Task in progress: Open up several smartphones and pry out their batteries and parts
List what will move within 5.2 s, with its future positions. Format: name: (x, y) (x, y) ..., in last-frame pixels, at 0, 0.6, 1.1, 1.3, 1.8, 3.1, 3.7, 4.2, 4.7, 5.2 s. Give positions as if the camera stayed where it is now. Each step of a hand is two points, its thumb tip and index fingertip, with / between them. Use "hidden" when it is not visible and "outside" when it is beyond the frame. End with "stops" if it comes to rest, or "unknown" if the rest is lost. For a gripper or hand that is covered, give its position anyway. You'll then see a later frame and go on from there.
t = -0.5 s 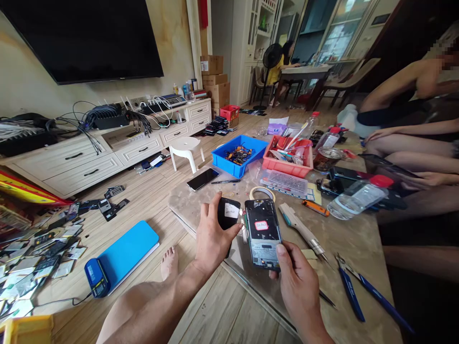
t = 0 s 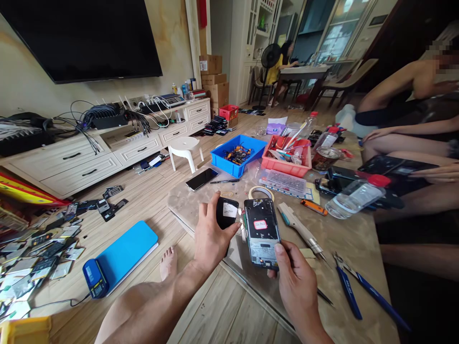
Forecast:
glossy black smartphone with white label: (225, 225) (225, 225) (226, 226) (220, 231) (226, 230) (207, 216) stops
stripped smartphone with red-bordered sticker: (263, 233) (263, 233) (263, 232) (263, 232) (264, 232) (266, 225) (249, 234) (245, 239) (246, 237) (242, 237)
left hand: (235, 220)/(218, 192) (235, 220)/(219, 192) (237, 220)/(219, 192) (226, 210)/(224, 198) (218, 200)/(242, 206) (207, 201)/(203, 196) (246, 218)/(253, 212) (242, 218)/(261, 215) (251, 224)/(254, 230) (232, 215)/(259, 230)
right hand: (277, 242)/(269, 245) (277, 243)/(269, 245) (277, 242)/(269, 245) (277, 243)/(269, 246) (277, 241)/(270, 244) (275, 244)/(269, 240) (248, 264)/(249, 238) (235, 275)/(253, 236) (256, 257)/(247, 264) (251, 256)/(243, 270)

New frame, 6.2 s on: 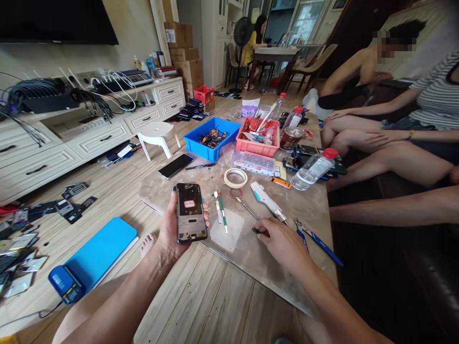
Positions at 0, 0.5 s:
right hand: (263, 234)/(257, 231) (260, 221)/(255, 217)

